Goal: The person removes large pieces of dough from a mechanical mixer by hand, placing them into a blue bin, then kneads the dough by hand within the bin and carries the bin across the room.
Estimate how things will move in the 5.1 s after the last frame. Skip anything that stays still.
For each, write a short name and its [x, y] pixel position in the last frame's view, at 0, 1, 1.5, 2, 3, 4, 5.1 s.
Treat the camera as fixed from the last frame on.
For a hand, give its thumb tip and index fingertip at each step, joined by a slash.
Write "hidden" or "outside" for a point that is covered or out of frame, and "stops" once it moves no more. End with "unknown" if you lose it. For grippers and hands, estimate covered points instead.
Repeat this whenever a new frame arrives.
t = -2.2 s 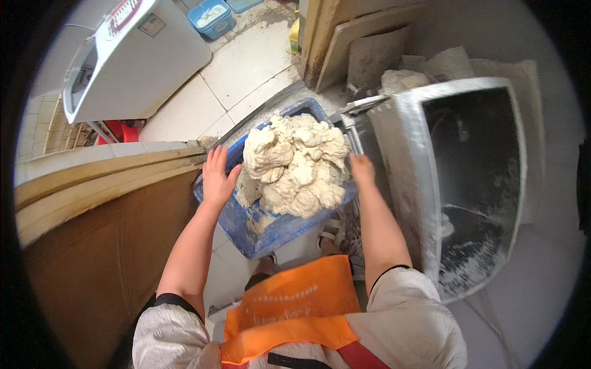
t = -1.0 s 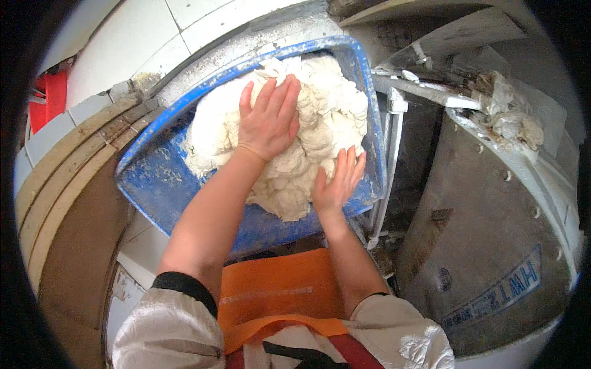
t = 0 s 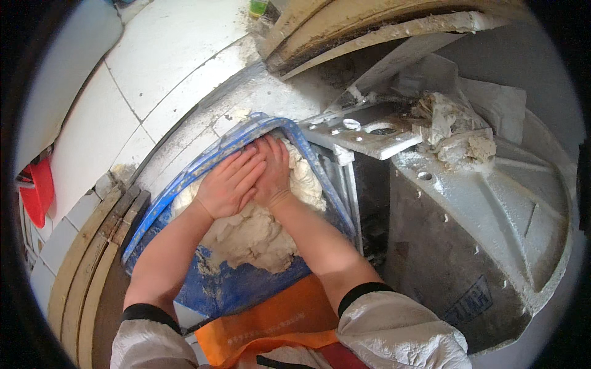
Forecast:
blue plastic bin: [242, 221] [229, 228] [225, 227] [222, 230] [245, 220] [234, 231] [243, 218]
large mass of dough: [251, 208] [243, 211] [225, 221] [211, 224] [250, 202] [248, 206] [264, 209]
left hand: [253, 188]/[263, 163] [173, 188]/[167, 195] [178, 186]/[171, 196] [179, 183]/[170, 195] [163, 179]/[160, 185] [168, 172]/[163, 170] [169, 171]/[166, 170]
right hand: [240, 174]/[250, 143] [278, 191]/[287, 166] [249, 106]/[241, 108] [243, 113]/[246, 104] [266, 223]/[282, 205] [185, 247]/[207, 236] [321, 239]/[339, 231]

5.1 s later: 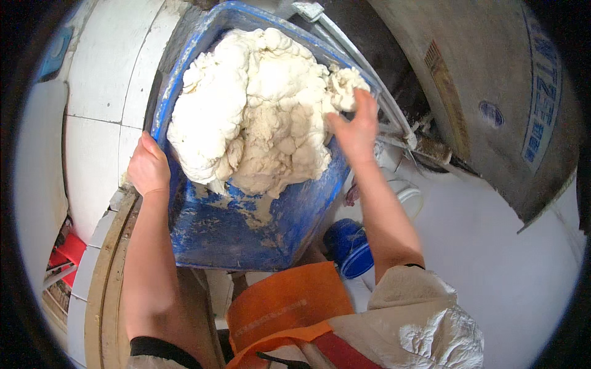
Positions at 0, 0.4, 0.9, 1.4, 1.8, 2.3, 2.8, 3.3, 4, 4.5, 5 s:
blue plastic bin: [259, 148] [263, 141] [258, 138] [257, 136] [258, 144] [257, 165] [256, 197] [240, 205] [200, 194] [206, 173] [217, 219]
large mass of dough: [259, 111] [259, 109] [262, 102] [258, 107] [262, 107] [263, 134] [258, 188] [246, 190] [196, 155] [198, 149] [209, 210]
left hand: [147, 134]/[149, 141] [151, 134]/[155, 145] [154, 134]/[158, 146] [155, 131]/[159, 143] [156, 124]/[158, 136] [148, 111]/[140, 111] [209, 242]/[196, 226] [215, 249]/[195, 241] [201, 279]/[194, 281] [188, 254]/[181, 258] [181, 245]/[176, 248]
right hand: [340, 110]/[354, 90] [332, 103]/[336, 90] [207, 103]/[216, 66] [294, 97]/[318, 79] [282, 142]/[298, 119] [302, 213]/[308, 204] [301, 215]/[309, 203] [263, 248]/[260, 245] [256, 267]/[259, 268] [267, 243]/[271, 245] [268, 236]/[272, 240]

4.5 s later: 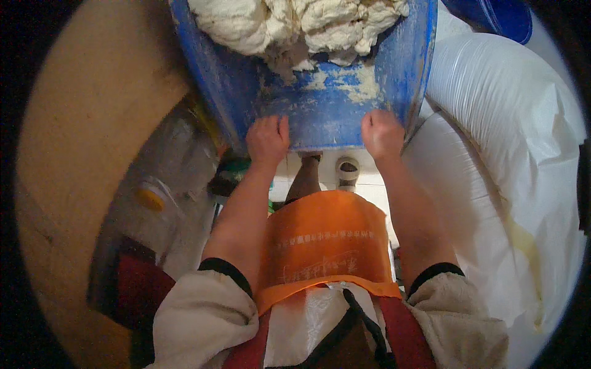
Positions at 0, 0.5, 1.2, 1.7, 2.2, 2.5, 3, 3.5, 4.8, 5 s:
blue plastic bin: [309, 42] [320, 81] [323, 111] [326, 124] [324, 173] [320, 182] [317, 202] [324, 243] [324, 295] [322, 298]
large mass of dough: [300, 20] [313, 70] [322, 96] [327, 113] [325, 152] [315, 159] [311, 190] [308, 241] [311, 299] [309, 302]
left hand: [285, 118]/[277, 124] [279, 107]/[273, 111] [273, 105]/[268, 105] [287, 162]/[283, 160] [301, 236]/[297, 233] [306, 246]/[301, 240] [324, 249]/[319, 246] [359, 267]/[347, 260] [357, 303]/[342, 294] [357, 305]/[343, 295]
right hand: [369, 116]/[372, 120] [371, 105]/[375, 112] [375, 102]/[380, 107] [362, 158]/[371, 158] [340, 241]/[341, 226] [345, 252]/[347, 237] [368, 251]/[364, 244] [398, 260]/[393, 254] [385, 302]/[381, 295] [383, 305]/[381, 297]

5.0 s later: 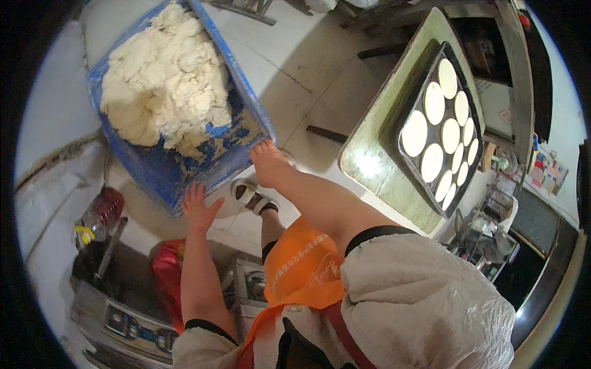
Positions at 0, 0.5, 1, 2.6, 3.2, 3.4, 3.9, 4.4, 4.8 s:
blue plastic bin: [177, 103] [174, 118] [177, 151] [290, 246] [334, 234] [347, 236] [362, 246] [343, 237] [346, 237]
large mass of dough: [166, 81] [158, 95] [153, 129] [270, 247] [322, 228] [340, 229] [357, 238] [334, 235] [340, 242]
left hand: [223, 198]/[202, 183] [227, 210]/[204, 194] [237, 232]/[213, 220] [341, 264]/[317, 263] [373, 268]/[356, 263] [367, 278]/[356, 273] [310, 279]/[302, 281] [271, 276]/[264, 280] [271, 285]/[262, 290]
right hand: [264, 176]/[256, 151] [269, 183]/[261, 160] [277, 209]/[270, 190] [371, 245]/[363, 238] [398, 247]/[395, 241] [399, 259]/[395, 253] [399, 222]/[401, 213] [397, 226]/[396, 221] [403, 237]/[405, 232]

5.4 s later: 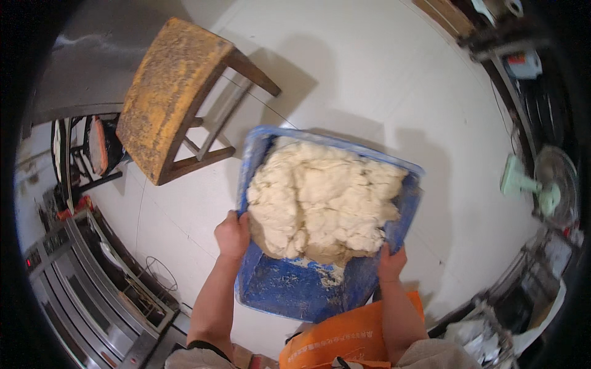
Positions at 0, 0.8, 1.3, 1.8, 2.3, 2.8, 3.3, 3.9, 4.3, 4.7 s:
blue plastic bin: [323, 226] [354, 121] [362, 107] [365, 92] [369, 83] [363, 79] [362, 82] [364, 84] [369, 91] [370, 92]
large mass of dough: [321, 201] [354, 98] [354, 86] [355, 74] [356, 68] [348, 67] [350, 67] [349, 70] [353, 77] [353, 77]
left hand: [245, 215]/[237, 223] [287, 114]/[292, 89] [288, 106]/[287, 82] [289, 102]/[289, 81] [288, 93]/[290, 77] [290, 105]/[274, 91] stops
right hand: [386, 244]/[395, 239] [437, 128]/[443, 124] [431, 103]/[441, 96] [432, 80]/[441, 74] [429, 69]/[437, 64] [426, 68]/[433, 64] [429, 73]/[435, 67] [426, 68]/[433, 64] stops

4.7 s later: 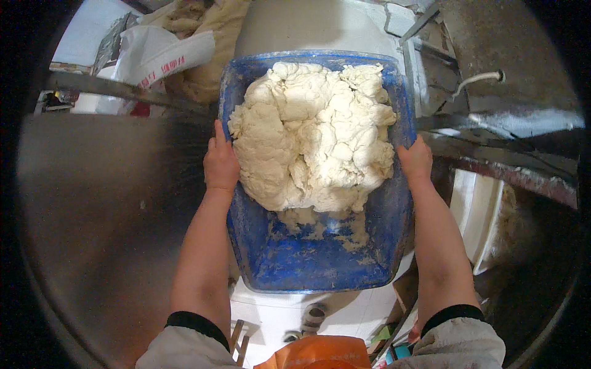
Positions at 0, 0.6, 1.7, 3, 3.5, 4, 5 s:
blue plastic bin: [319, 171] [318, 173] [315, 167] [327, 156] [284, 244] hidden hidden
large mass of dough: [312, 137] [313, 140] [312, 132] [321, 132] [283, 215] hidden hidden
white flour sack with red print: [152, 63] [152, 63] [152, 63] [236, 345] hidden [308, 229] [298, 210]
left hand: [230, 145]/[216, 121] [228, 140]/[216, 118] [228, 135]/[215, 113] outside outside [264, 312]/[270, 307] [283, 328]/[275, 315]
right hand: [401, 145]/[412, 140] [402, 142]/[413, 137] [401, 142]/[412, 138] [351, 200]/[366, 185] [377, 280]/[353, 263] [440, 238]/[409, 220] [363, 298]/[370, 285]

